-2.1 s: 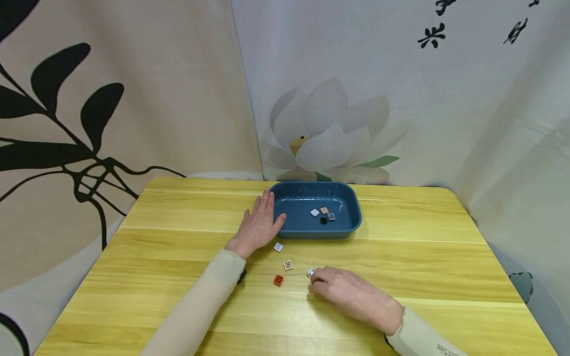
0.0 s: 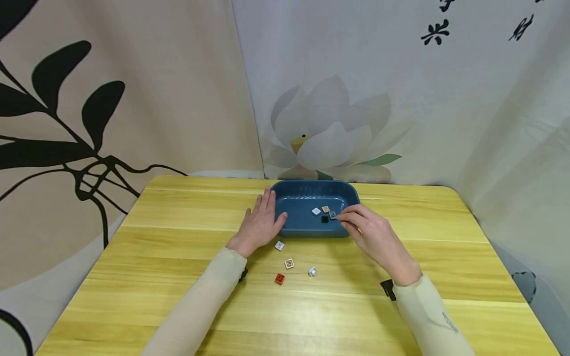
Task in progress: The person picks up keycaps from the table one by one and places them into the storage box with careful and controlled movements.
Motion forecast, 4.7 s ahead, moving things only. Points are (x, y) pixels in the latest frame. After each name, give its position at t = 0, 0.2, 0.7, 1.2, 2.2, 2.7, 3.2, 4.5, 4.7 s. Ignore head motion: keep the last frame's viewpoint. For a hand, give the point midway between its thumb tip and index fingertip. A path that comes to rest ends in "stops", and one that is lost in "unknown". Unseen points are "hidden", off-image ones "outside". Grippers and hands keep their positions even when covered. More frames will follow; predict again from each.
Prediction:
right hand: (334, 223) (334, 220) (332, 214) (328, 214) (326, 215) (327, 216) (322, 215) (303, 252) (300, 258)

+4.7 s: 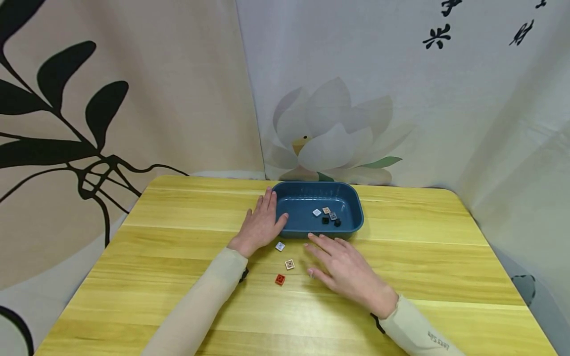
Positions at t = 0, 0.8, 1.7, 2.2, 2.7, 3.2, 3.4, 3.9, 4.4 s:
white keycap: (313, 273) (313, 273) hidden hidden hidden hidden hidden hidden (317, 215)
right hand: (301, 259) (299, 275) (308, 279) (310, 276) (309, 266) (311, 249) (310, 240) (311, 224) (309, 215)

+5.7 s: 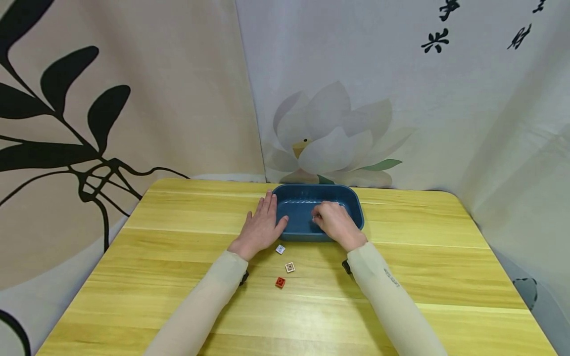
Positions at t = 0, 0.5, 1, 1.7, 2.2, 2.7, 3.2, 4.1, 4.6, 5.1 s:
right hand: (307, 218) (307, 220) (311, 209) (343, 199) (345, 203) (346, 204) unknown

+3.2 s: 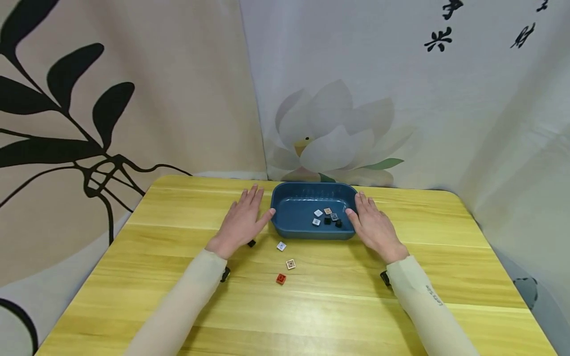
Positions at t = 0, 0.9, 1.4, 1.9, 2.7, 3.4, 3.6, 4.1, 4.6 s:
black keycap: (251, 243) (251, 243) (252, 243) (252, 243) (281, 226) (301, 211) stops
left hand: (263, 199) (254, 232) (250, 247) (250, 246) (280, 228) (300, 212) stops

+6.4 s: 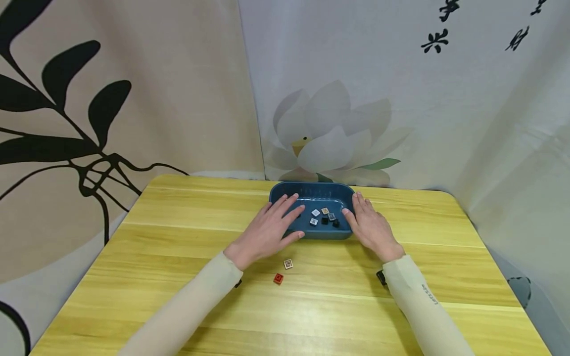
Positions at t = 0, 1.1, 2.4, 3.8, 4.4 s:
left hand: (299, 220) (293, 287) (269, 285) (291, 219) (293, 214)

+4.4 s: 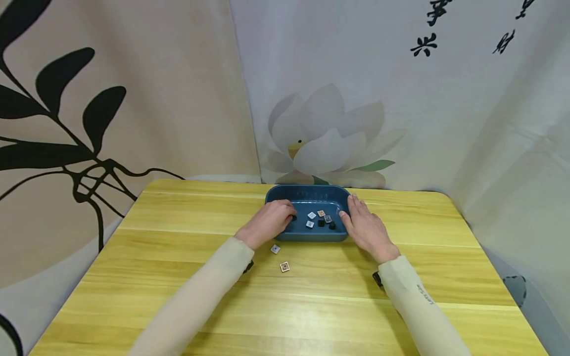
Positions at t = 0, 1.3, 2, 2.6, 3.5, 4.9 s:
left hand: (289, 217) (290, 224) (287, 216) (289, 226) (297, 266) (285, 276)

